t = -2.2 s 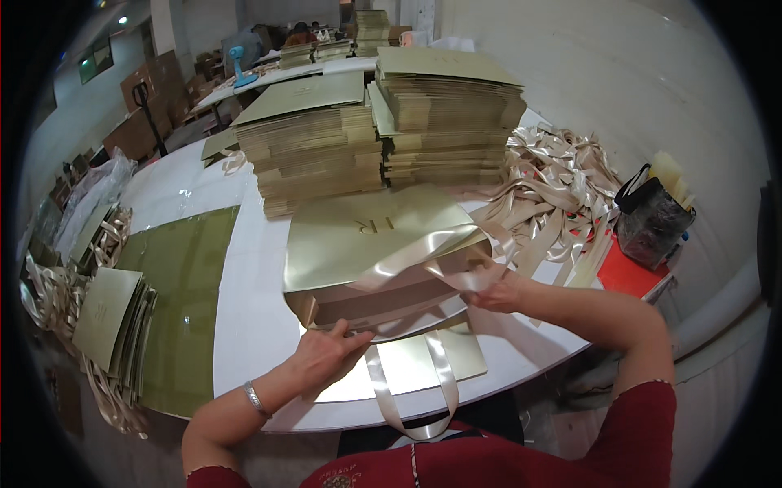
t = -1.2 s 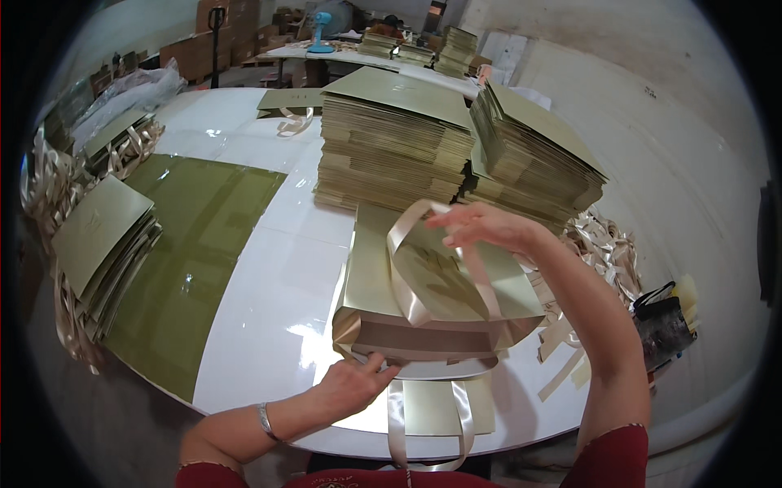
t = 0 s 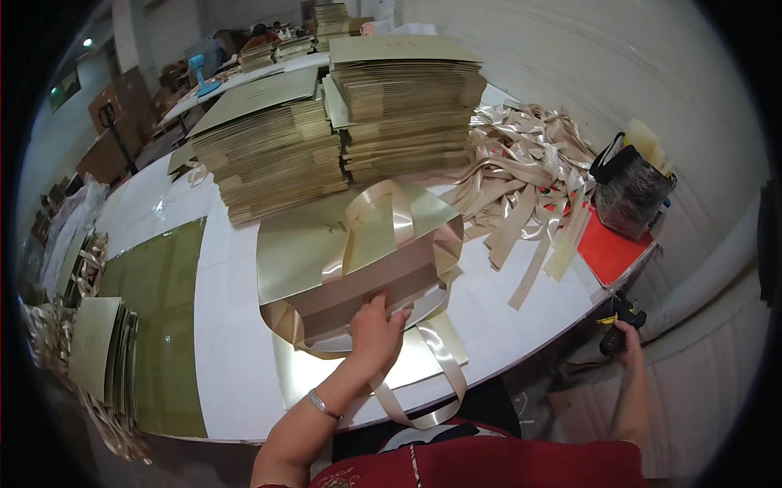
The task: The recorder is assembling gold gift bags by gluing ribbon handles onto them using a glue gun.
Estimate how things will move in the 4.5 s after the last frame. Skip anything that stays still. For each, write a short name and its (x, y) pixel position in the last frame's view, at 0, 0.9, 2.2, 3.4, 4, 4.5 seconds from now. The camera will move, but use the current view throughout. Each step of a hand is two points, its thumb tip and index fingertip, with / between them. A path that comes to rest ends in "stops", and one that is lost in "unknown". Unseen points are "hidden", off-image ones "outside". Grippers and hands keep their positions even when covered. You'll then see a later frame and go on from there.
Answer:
gold gift bag with two ribbon handles: (357, 259) (361, 259) (367, 261) (372, 258) (365, 260) (369, 247)
black and yellow glue gun: (621, 320) (489, 331) (436, 344) (558, 314) (626, 313) (628, 312)
left hand: (400, 308)/(386, 296) (405, 301)/(405, 302) (351, 362)/(351, 357) (343, 355)/(337, 352) (340, 352)/(332, 351) (357, 331)/(358, 323)
right hand: (618, 320)/(614, 322) (478, 371)/(473, 355) (453, 388)/(437, 367) (549, 363)/(534, 333) (621, 319)/(619, 325) (411, 318)/(405, 298)

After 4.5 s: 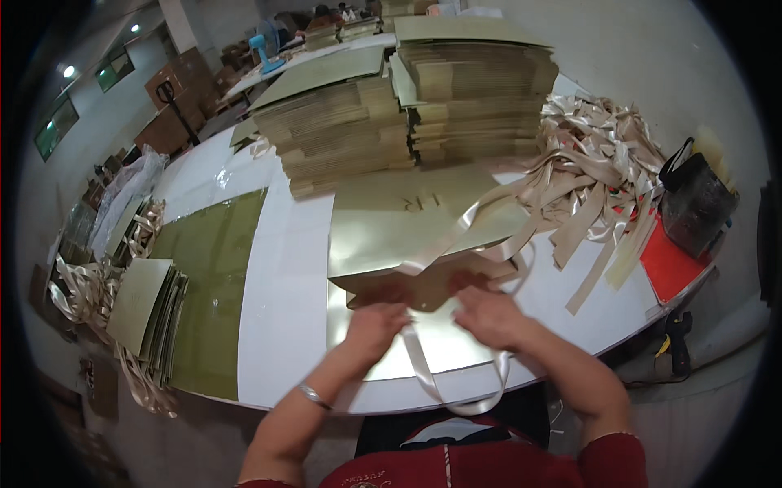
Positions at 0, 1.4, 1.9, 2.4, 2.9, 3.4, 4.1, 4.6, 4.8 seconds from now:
gold gift bag with two ribbon handles: (425, 232) (411, 225) (413, 227) (418, 230) (412, 224) (393, 244) (132, 320) (126, 308) (126, 308)
gold paper gift bag: (422, 344) (422, 344) (422, 344) (422, 344) (422, 344) (422, 344) (391, 307) (403, 277) (397, 257)
left hand: (403, 317)/(405, 309) (421, 313)/(419, 299) (453, 283)/(458, 267) (437, 321)/(443, 313) (386, 320)/(370, 300) (354, 311)/(350, 284) (135, 348)/(132, 345) (207, 320)/(195, 303) (430, 359)/(420, 319)
right hand: (460, 310)/(457, 289) (475, 312)/(476, 294) (465, 317)/(470, 305) (469, 314)/(473, 301) (470, 299)/(480, 293) (495, 261)/(492, 261) (446, 364)/(426, 331) (439, 324)/(452, 320) (426, 297)/(446, 298)

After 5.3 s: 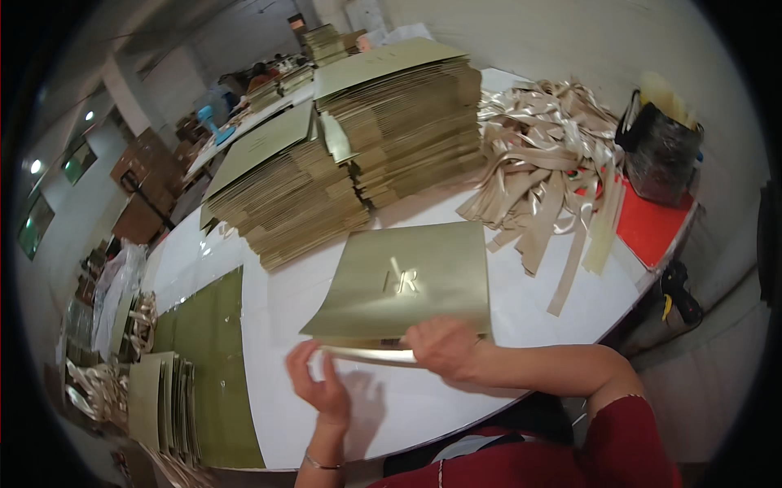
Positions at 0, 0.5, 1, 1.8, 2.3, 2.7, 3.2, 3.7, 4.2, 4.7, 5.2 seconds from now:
gold paper gift bag: (406, 288) (406, 341) (392, 325) (381, 327) (382, 319) (364, 297) (371, 296) (360, 303) (392, 282) stops
champagne satin ribbon: (571, 266) (571, 266) (571, 266) (571, 266) (571, 266) (571, 266) (571, 266) (571, 266) (571, 266) (573, 257) (500, 329)
left hand: (333, 354)/(328, 347) (359, 366)/(333, 335) (347, 335)/(332, 318) (409, 384)/(401, 362) (348, 340)/(363, 343) (294, 321)/(317, 321) (316, 381)/(316, 365) (293, 407)/(295, 408) (356, 369)/(360, 364) (406, 363)/(411, 344) (423, 400)/(423, 392)
right hand: (412, 340)/(425, 340) (453, 313)/(446, 288) (444, 405)/(443, 385) (404, 362)/(425, 350) (392, 408)/(376, 397) (435, 279)/(437, 271) (460, 322)/(447, 306) (521, 329)/(532, 328) (565, 305)/(562, 291) (565, 311)/(565, 300) (560, 269)/(553, 269)

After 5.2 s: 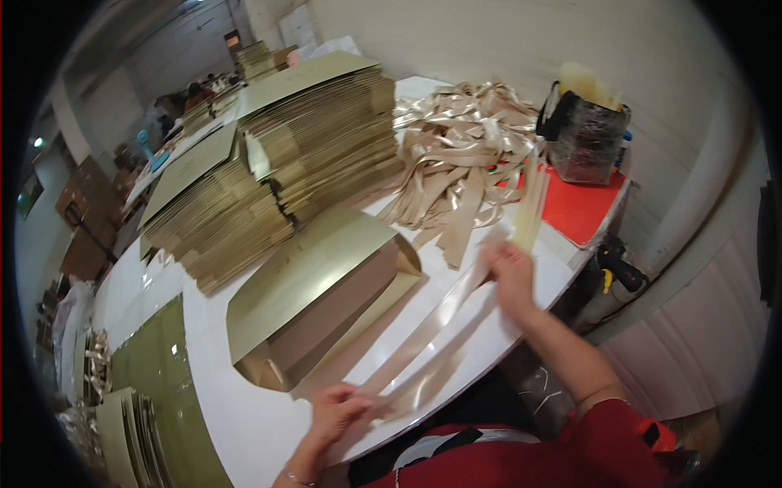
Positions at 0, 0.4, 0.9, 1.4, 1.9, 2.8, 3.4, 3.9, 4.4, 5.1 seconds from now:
gold paper gift bag: (320, 299) (320, 299) (320, 299) (320, 299) (320, 299) (320, 299) (331, 283) (335, 294) (305, 293) (305, 293)
champagne satin ribbon: (434, 323) (388, 358) (394, 321) (416, 315) (450, 277) stops
champagne satin ribbon: hidden hidden (504, 201) (496, 215) (416, 355) (432, 382) (395, 433) (388, 449) (394, 386) (396, 451)
left hand: (370, 403)/(369, 395) (258, 427)/(260, 433) (280, 420)/(280, 426) (350, 406)/(336, 390) (374, 439)/(385, 444) (343, 352)/(337, 348) (372, 300)/(372, 302) (386, 317)/(380, 324) (388, 348)/(368, 294) (329, 400)/(332, 399)
right hand: (485, 257)/(478, 259) (497, 254)/(492, 260) (500, 183)/(503, 195) (482, 160)/(474, 165) (440, 261)/(438, 265) (404, 312)/(404, 319) (392, 305)/(396, 313) (388, 324)/(392, 335) (385, 327)/(382, 332) (329, 369)/(312, 356)

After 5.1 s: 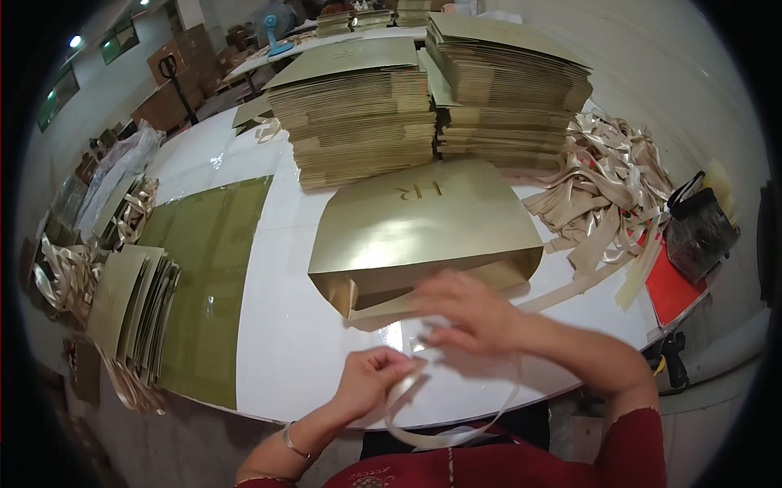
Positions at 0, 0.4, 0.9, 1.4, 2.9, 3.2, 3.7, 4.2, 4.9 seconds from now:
gold paper gift bag: (424, 238) (414, 244) (420, 250) (445, 244) (444, 238) (449, 238) stops
champagne satin ribbon: (452, 438) (455, 437) (457, 437) (463, 431) (459, 431) (466, 432) (469, 430) (460, 436) (467, 433)
left hand: (411, 362)/(412, 361) (395, 319)/(401, 321) (400, 309)/(407, 314) (411, 325)/(402, 331) (393, 322)/(392, 322) (397, 323)/(396, 321) (404, 322)/(409, 313) (406, 323)/(413, 315) (478, 344)/(489, 320)
right hand: (434, 332)/(420, 310) (403, 285)/(405, 281) (405, 289)/(409, 277) (421, 308)/(419, 293) (425, 364)/(423, 359) (423, 312)/(425, 305) (513, 352)/(513, 342) (509, 336)/(509, 313) (658, 362)/(678, 352)

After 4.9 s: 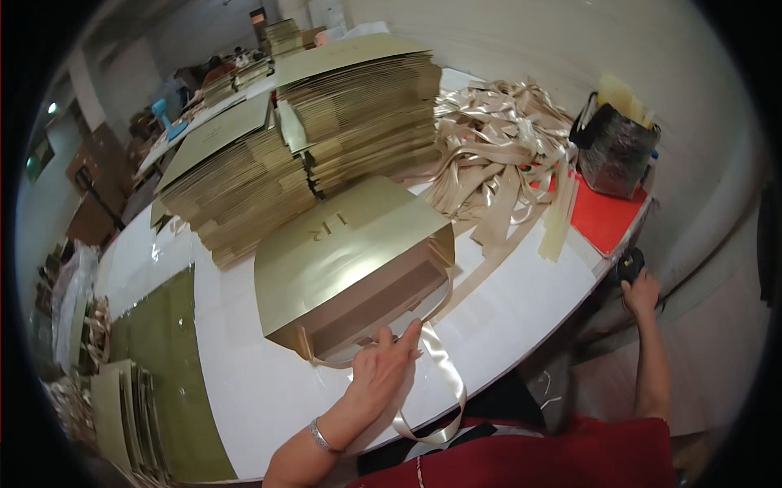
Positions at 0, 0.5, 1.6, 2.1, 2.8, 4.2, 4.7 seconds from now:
black and yellow glue gun: (632, 271) (611, 299) (473, 329) (433, 353) (436, 352) (410, 370) (405, 349)
translucent glue stick: hidden hidden hidden hidden hidden (585, 256) (579, 349)
left hand: (413, 351)/(413, 326) (420, 353)/(412, 329) (345, 369)/(343, 366) (351, 371)/(351, 371) (351, 370)/(347, 367) (474, 423)/(466, 401) (467, 412)/(460, 401)
right hand: (624, 288)/(643, 269) (587, 321)/(593, 297) (483, 371)/(471, 349) (452, 395)/(445, 379) (455, 393)/(442, 377) (575, 263)/(573, 257) (518, 356)/(526, 343)

